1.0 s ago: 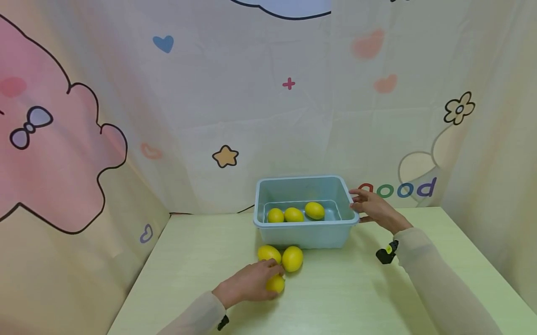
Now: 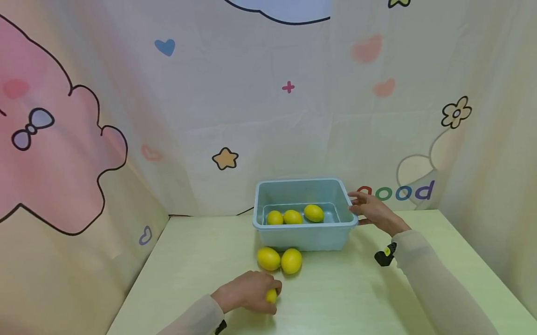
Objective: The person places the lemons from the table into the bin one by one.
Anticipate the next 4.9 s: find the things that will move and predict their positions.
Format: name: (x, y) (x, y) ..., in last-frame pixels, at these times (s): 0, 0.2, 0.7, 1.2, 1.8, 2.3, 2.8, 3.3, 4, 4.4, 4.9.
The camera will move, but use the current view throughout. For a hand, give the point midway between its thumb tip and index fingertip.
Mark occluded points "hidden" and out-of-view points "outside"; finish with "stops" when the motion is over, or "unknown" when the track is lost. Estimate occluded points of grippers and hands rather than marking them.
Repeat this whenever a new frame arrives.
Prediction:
yellow lemon: (268, 295) (268, 294) (269, 284) (270, 273) (273, 256) (276, 239) (279, 221) (277, 205) (281, 194) stops
left hand: (278, 294) (278, 293) (281, 284) (282, 273) (285, 254) (287, 240) (292, 222) (289, 206) (292, 197) stops

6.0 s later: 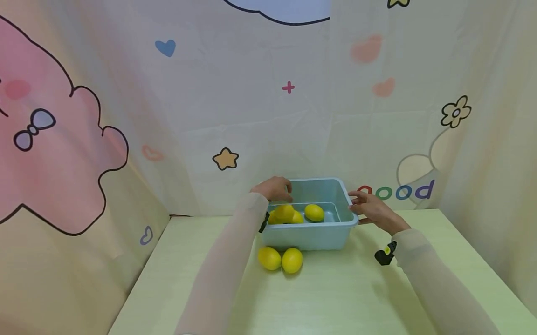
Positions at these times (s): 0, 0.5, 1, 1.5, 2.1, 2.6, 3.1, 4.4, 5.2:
yellow lemon: (284, 213) (296, 223) stops
left hand: (294, 195) (291, 193) (289, 192) (285, 197) (281, 209) (280, 219) (278, 234) (278, 251) (278, 258)

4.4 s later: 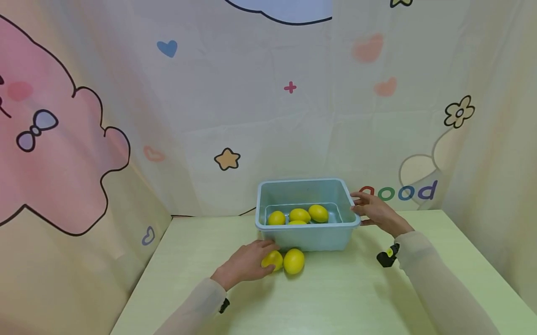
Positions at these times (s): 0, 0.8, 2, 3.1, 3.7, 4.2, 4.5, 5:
yellow lemon: (272, 261) (271, 265) (269, 277) (271, 253) (275, 235) (278, 216) (282, 205) (285, 191)
left hand: (280, 251) (279, 259) (278, 275) (281, 252) (284, 234) (288, 217) (292, 208) (294, 194)

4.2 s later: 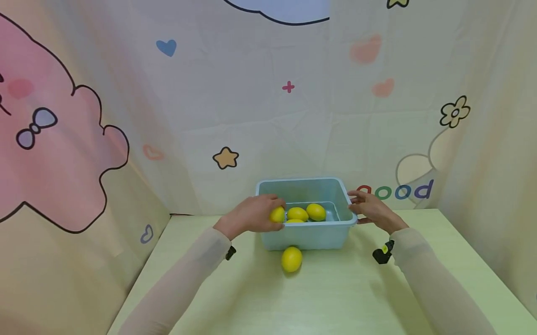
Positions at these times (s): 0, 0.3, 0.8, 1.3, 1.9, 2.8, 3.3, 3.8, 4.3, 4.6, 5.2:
yellow lemon: (276, 214) (280, 203) (283, 190) (284, 188) (282, 194) (278, 217) (285, 220) stops
left hand: (286, 215) (289, 207) (292, 193) (293, 191) (293, 194) (298, 194) (300, 193) (299, 195) (297, 201) (297, 207) (300, 220)

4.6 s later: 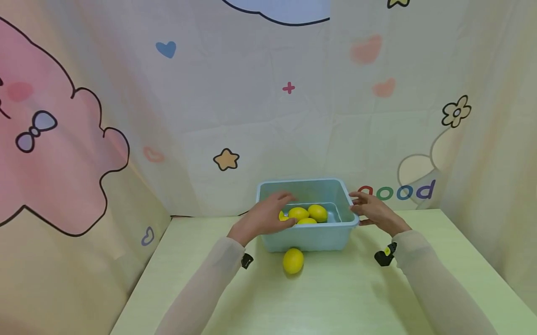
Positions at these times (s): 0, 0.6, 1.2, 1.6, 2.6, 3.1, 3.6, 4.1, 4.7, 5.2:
yellow lemon: (293, 261) (293, 261) (293, 261) (293, 261) (293, 266) (287, 277) (289, 279) (289, 272) (289, 252) (291, 235)
left hand: (298, 208) (301, 222) (303, 243) (301, 248) (302, 262) (294, 276) (295, 278) (296, 268) (296, 251) (297, 235)

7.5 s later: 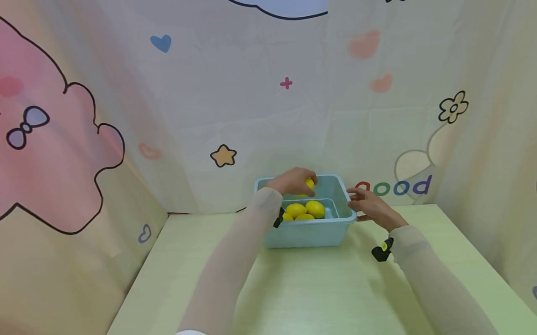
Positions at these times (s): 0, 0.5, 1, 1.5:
yellow lemon: (306, 187) (309, 194) (313, 198) (312, 207)
left hand: (316, 189) (320, 194) (325, 198) (323, 197)

